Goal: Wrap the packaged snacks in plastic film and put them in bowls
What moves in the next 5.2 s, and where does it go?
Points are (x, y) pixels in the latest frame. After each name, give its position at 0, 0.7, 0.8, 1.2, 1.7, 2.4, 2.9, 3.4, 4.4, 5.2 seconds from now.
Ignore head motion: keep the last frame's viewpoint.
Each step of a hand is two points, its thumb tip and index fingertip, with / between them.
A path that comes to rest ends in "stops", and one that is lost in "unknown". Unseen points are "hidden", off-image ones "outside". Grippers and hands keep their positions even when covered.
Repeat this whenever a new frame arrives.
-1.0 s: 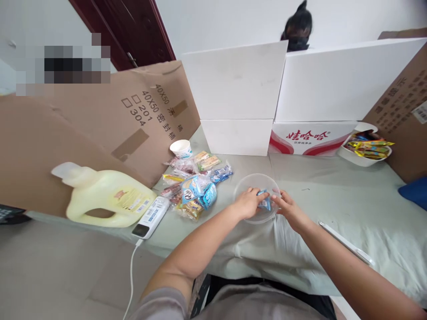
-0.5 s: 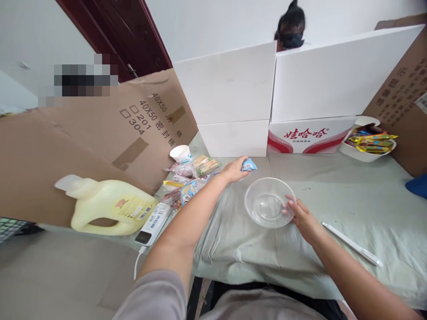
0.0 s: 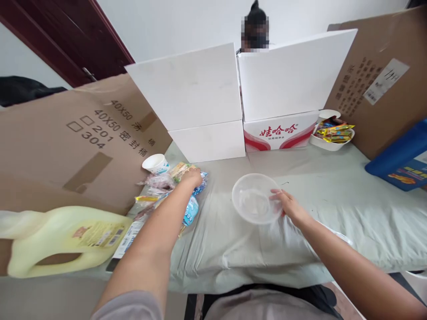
clear plastic bowl: (257, 198) (239, 166) stops
light blue snack packet: (213, 173) (198, 177) (198, 177) (198, 177) (198, 177) (203, 175) (207, 173) (210, 191) (201, 237) (201, 237)
white paper bowl: (156, 164) (151, 162) (153, 163) (147, 162) (279, 151) (282, 163) stops
dark blue snack packet: (199, 186) (199, 186) (199, 186) (199, 186) (199, 186) (199, 186) (199, 186) (199, 186) (213, 190) (243, 223)
clear plastic film: (203, 181) (203, 181) (203, 181) (203, 181) (203, 181) (203, 181) (203, 181) (203, 181) (208, 184) (245, 216)
clear plastic film: (216, 173) (200, 177) (200, 177) (200, 177) (200, 177) (204, 174) (208, 172) (210, 192) (194, 244) (194, 244)
left hand: (202, 179)/(198, 172) (176, 161)/(171, 160) (170, 165)/(166, 164) (157, 158)/(156, 157) (273, 170)/(287, 162) (212, 167)/(210, 162) (207, 179)/(204, 169) (208, 203)/(210, 188) (229, 196)/(228, 195) (242, 222)/(242, 203)
right hand: (276, 190)/(271, 190) (260, 206)/(259, 205) (259, 207)/(257, 207) (260, 206)/(257, 208) (261, 210)/(257, 212) (261, 211)/(257, 212) (278, 224)/(271, 217) (320, 225)/(314, 218) (301, 228)/(295, 223) (254, 254)/(248, 233)

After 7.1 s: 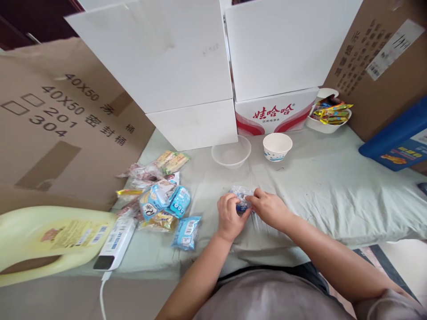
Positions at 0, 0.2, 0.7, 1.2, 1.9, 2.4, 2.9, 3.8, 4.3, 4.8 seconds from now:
dark blue snack packet: (242, 204) (249, 206) (253, 205) (256, 208) (258, 208) (233, 144) (233, 159) stops
clear plastic film: (242, 198) (250, 200) (238, 198) (242, 214) (253, 224) (245, 217) (250, 222) (256, 215) (260, 210) (254, 208)
white utility knife: (280, 199) (273, 197) (324, 191) stops
left hand: (249, 206)/(241, 201) (243, 202)/(239, 197) (221, 204)/(218, 199) (244, 237)/(241, 235) (246, 211)/(260, 205) (225, 149)/(230, 143) (251, 181)/(254, 178) (224, 218)/(226, 220) (236, 202)/(236, 194) (226, 232)/(230, 220)
right hand: (256, 205)/(248, 199) (283, 200)/(273, 197) (267, 205)/(267, 196) (278, 235)/(272, 238) (270, 206)/(262, 198) (270, 206)/(261, 200) (266, 207)/(266, 191) (291, 211)/(286, 212) (281, 202)/(281, 192) (288, 232)/(281, 213)

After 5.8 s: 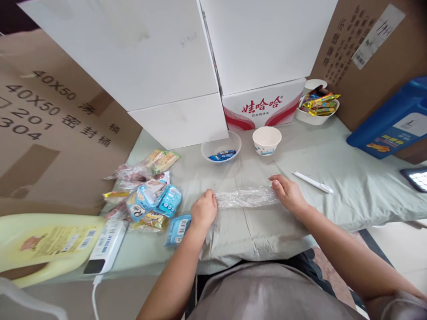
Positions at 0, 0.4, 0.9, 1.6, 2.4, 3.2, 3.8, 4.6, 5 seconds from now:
clear plastic film: (245, 197) (241, 197) (257, 208) (247, 195) (251, 192) (252, 195) (247, 189) (251, 184) (262, 140)
left hand: (212, 196)/(212, 197) (213, 195)/(210, 191) (238, 207)/(244, 194) (240, 208)/(244, 192) (246, 205)/(251, 201) (246, 189)/(250, 188) (235, 192)/(243, 191) (235, 189)/(242, 183) (239, 188)/(242, 186)
right hand: (272, 182)/(268, 182) (264, 185)/(266, 183) (277, 216)/(276, 211) (253, 187)/(251, 186) (258, 214)/(253, 208) (256, 217)/(251, 213) (252, 181)/(253, 182) (256, 183)/(252, 185) (262, 142)/(260, 142)

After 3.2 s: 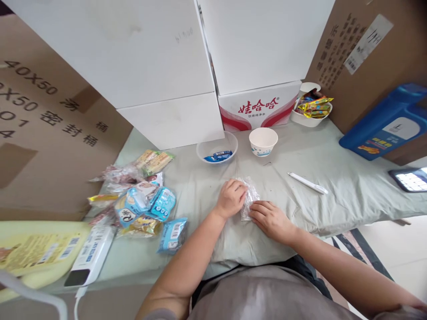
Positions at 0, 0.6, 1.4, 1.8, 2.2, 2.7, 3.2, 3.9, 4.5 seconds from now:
light blue snack packet: (173, 235) (173, 235) (173, 235) (173, 235) (173, 235) (185, 224) (238, 199) (241, 194) (235, 191)
clear plastic film: (249, 197) (244, 191) (247, 186) (259, 142) hidden hidden hidden hidden hidden
clear plastic film: (173, 238) (173, 238) (173, 238) (173, 238) (173, 238) (187, 227) (240, 199) (254, 195) (227, 187)
white utility knife: (308, 183) (308, 183) (308, 183) (308, 183) (308, 183) (300, 179) (275, 195) (297, 188) (297, 194)
left hand: (243, 191)/(247, 190) (232, 194)/(240, 193) (231, 191)/(238, 185) (235, 190)/(239, 187) (237, 206)/(237, 197) (187, 228)/(187, 215) (229, 186)/(232, 187) (237, 197)/(239, 192) (205, 182)/(204, 183)
right hand: (253, 219)/(248, 216) (249, 183)/(250, 184) (253, 185)/(248, 187) (259, 144)/(256, 143) (286, 191)/(285, 186) (300, 189)/(297, 181) (284, 202)/(271, 194) (302, 191)/(294, 187) (252, 204)/(246, 201)

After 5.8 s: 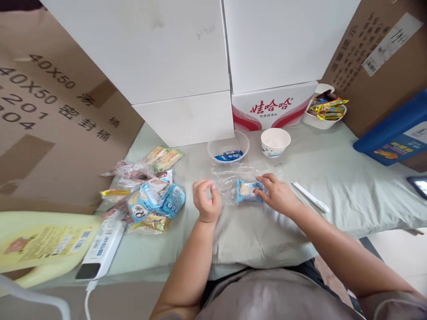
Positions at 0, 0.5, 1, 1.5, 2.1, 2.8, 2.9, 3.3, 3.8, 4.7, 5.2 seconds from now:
light blue snack packet: (250, 190) (248, 193) (227, 145) stops
clear plastic film: (237, 185) (256, 192) (248, 194) (251, 210) (247, 232) (246, 216) (244, 210) (240, 206) (241, 209) (247, 205) (244, 206)
left hand: (215, 183)/(214, 180) (239, 188)/(236, 182) (232, 170)/(229, 164) (222, 237)/(221, 239) (224, 242)/(222, 242) (215, 217)/(211, 216) (214, 211)/(210, 206) (211, 207)/(207, 199) (210, 211)/(205, 202) (246, 232)/(246, 208) (225, 233)/(221, 212)
right hand: (257, 190)/(256, 178) (264, 218)/(264, 222) (262, 221)/(262, 217) (286, 237)/(282, 238) (288, 248)/(286, 250) (281, 215)/(276, 208) (276, 204)/(271, 193) (271, 193)/(269, 187) (275, 192)/(271, 192) (273, 184)/(272, 180) (273, 219)/(268, 194)

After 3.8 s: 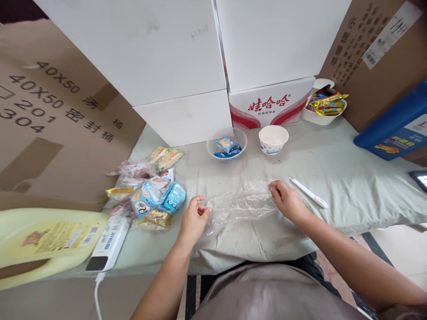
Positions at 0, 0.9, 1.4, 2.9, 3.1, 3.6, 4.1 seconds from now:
clear plastic film: (239, 205) (245, 201) (243, 202) (245, 202) (248, 212) (254, 212) (248, 206)
left hand: (210, 208)/(205, 199) (245, 227)/(245, 205) (225, 228)/(220, 208) (228, 221)/(222, 201) (240, 226)/(241, 212) (258, 242)/(267, 229) (252, 234)/(256, 226)
right hand: (272, 189)/(269, 189) (270, 181)/(270, 177) (272, 215)/(267, 191) (273, 225)/(269, 195) (283, 238)/(277, 215) (281, 230)/(271, 232) (245, 196)/(242, 191)

